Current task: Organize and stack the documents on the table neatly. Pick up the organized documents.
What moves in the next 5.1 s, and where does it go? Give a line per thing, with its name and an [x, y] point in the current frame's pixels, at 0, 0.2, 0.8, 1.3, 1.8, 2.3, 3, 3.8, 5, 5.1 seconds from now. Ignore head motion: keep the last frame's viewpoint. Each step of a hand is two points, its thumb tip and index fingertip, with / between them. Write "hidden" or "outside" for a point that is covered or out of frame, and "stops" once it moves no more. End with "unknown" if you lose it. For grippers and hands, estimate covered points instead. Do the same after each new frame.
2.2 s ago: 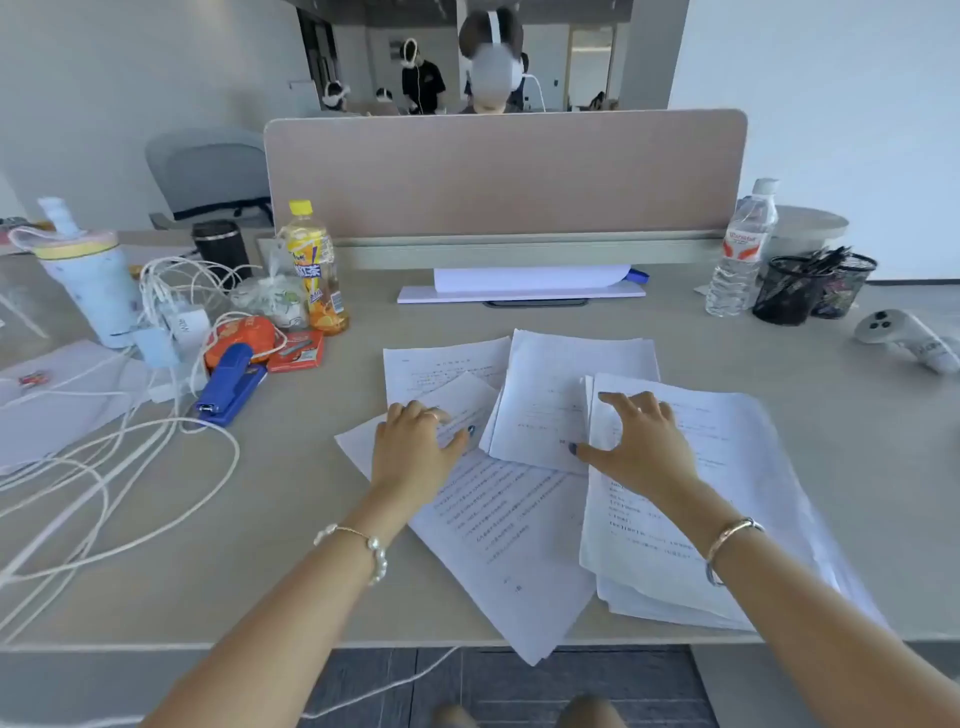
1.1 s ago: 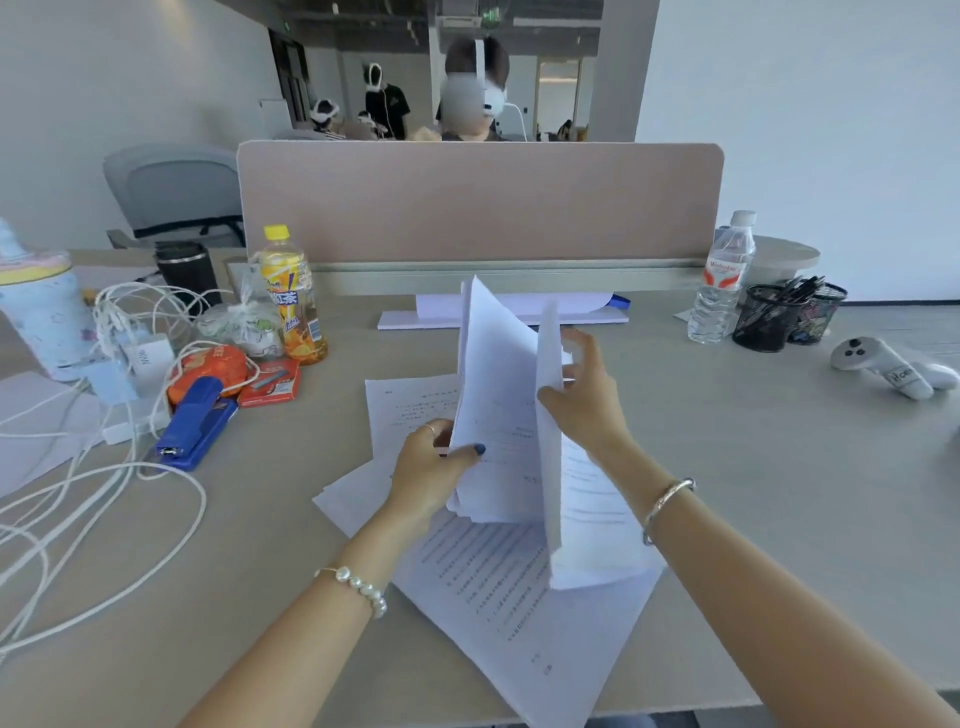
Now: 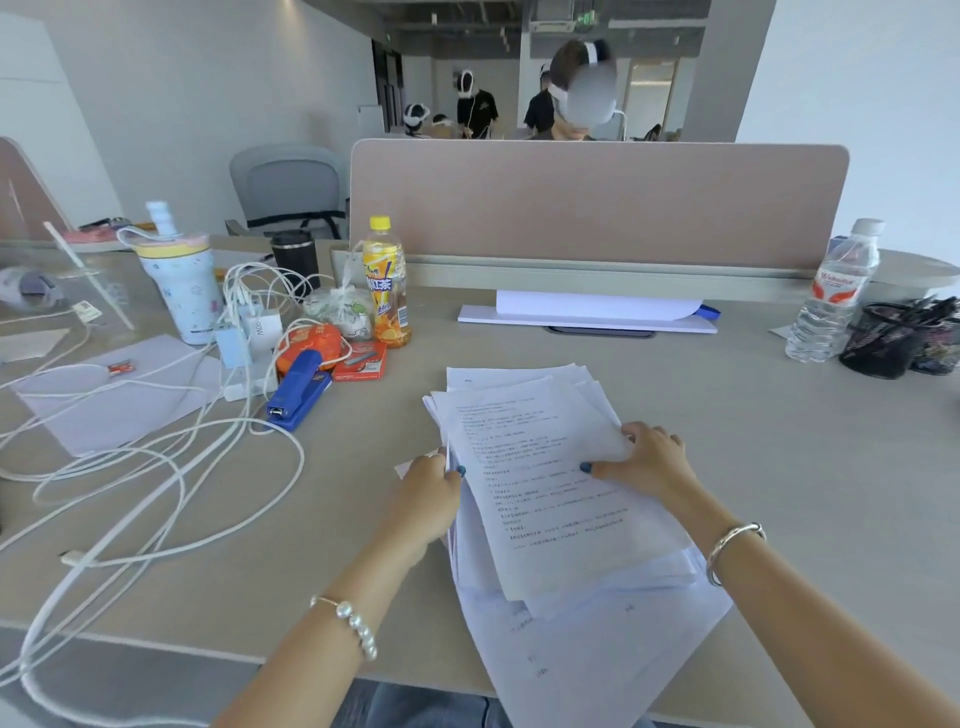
stack of printed white documents: [547, 495] [551, 487] [552, 486] [550, 489] [555, 492] [584, 337] [602, 280] [605, 331] [602, 347] [601, 331]
left hand: [453, 465]/[453, 490] [442, 439]/[451, 456] [417, 447]/[389, 478] [444, 441]/[430, 448] [511, 409]/[488, 401] [524, 319]/[496, 264] [543, 286]/[526, 267] [543, 367]/[541, 356] [556, 385]/[548, 370] [552, 373]/[549, 360]
right hand: [585, 465]/[621, 433] [585, 469]/[621, 453] [590, 468]/[617, 445] [589, 467]/[611, 438] [582, 477]/[601, 439] [644, 353]/[643, 350] [647, 321]/[651, 331] [637, 408]/[652, 394] [648, 392]/[650, 380] [655, 380]/[659, 361]

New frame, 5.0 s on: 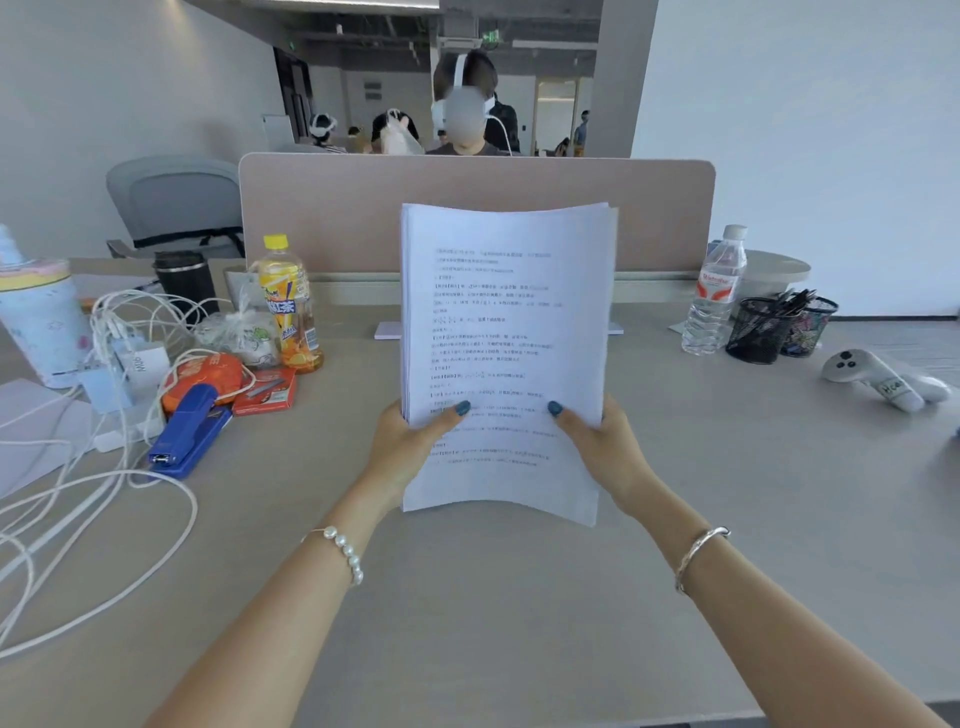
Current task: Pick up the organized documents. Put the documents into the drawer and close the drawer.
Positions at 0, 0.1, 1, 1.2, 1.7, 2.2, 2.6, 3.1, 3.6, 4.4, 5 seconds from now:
stack of printed white documents: [506, 360] [503, 345] [661, 384] [778, 400] outside outside outside outside outside outside outside
left hand: [465, 402]/[457, 387] [460, 390]/[456, 377] [608, 430]/[605, 430] [729, 451]/[726, 450] outside outside outside outside outside outside outside
right hand: [554, 401]/[555, 388] [559, 388]/[561, 369] [718, 464]/[724, 439] [885, 522]/[881, 491] outside outside outside outside outside outside outside

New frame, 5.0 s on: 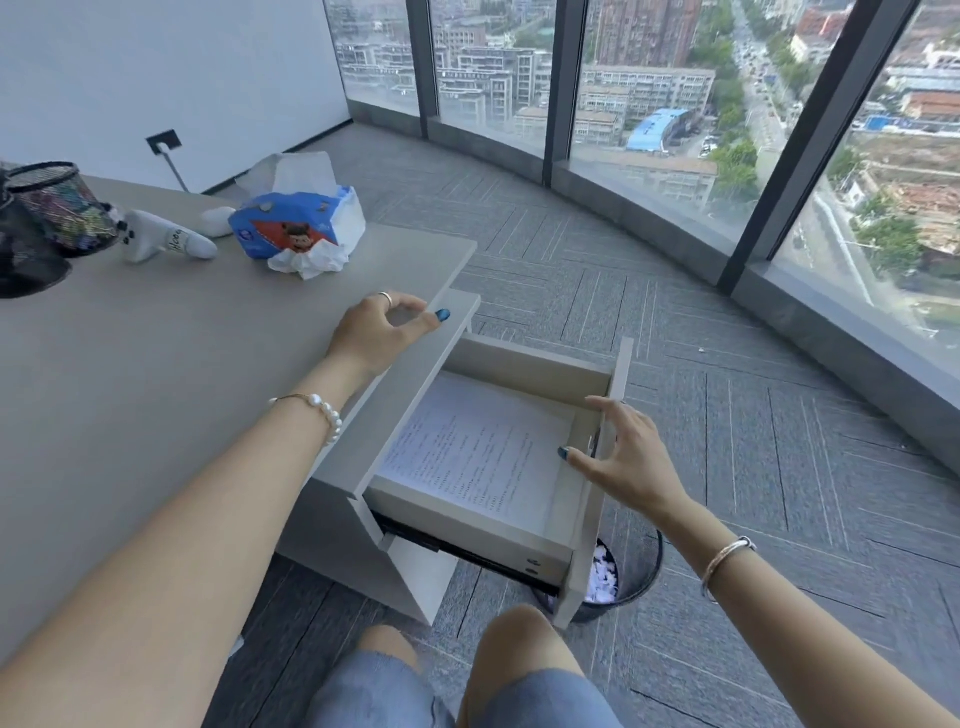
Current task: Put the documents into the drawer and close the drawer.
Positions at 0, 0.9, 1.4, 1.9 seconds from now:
light gray desk drawer: [495, 465] [443, 441] [422, 426] [419, 420]
right hand: [563, 449]/[585, 394] [450, 432]/[491, 377] [411, 454]/[446, 377] [402, 448]/[433, 373]

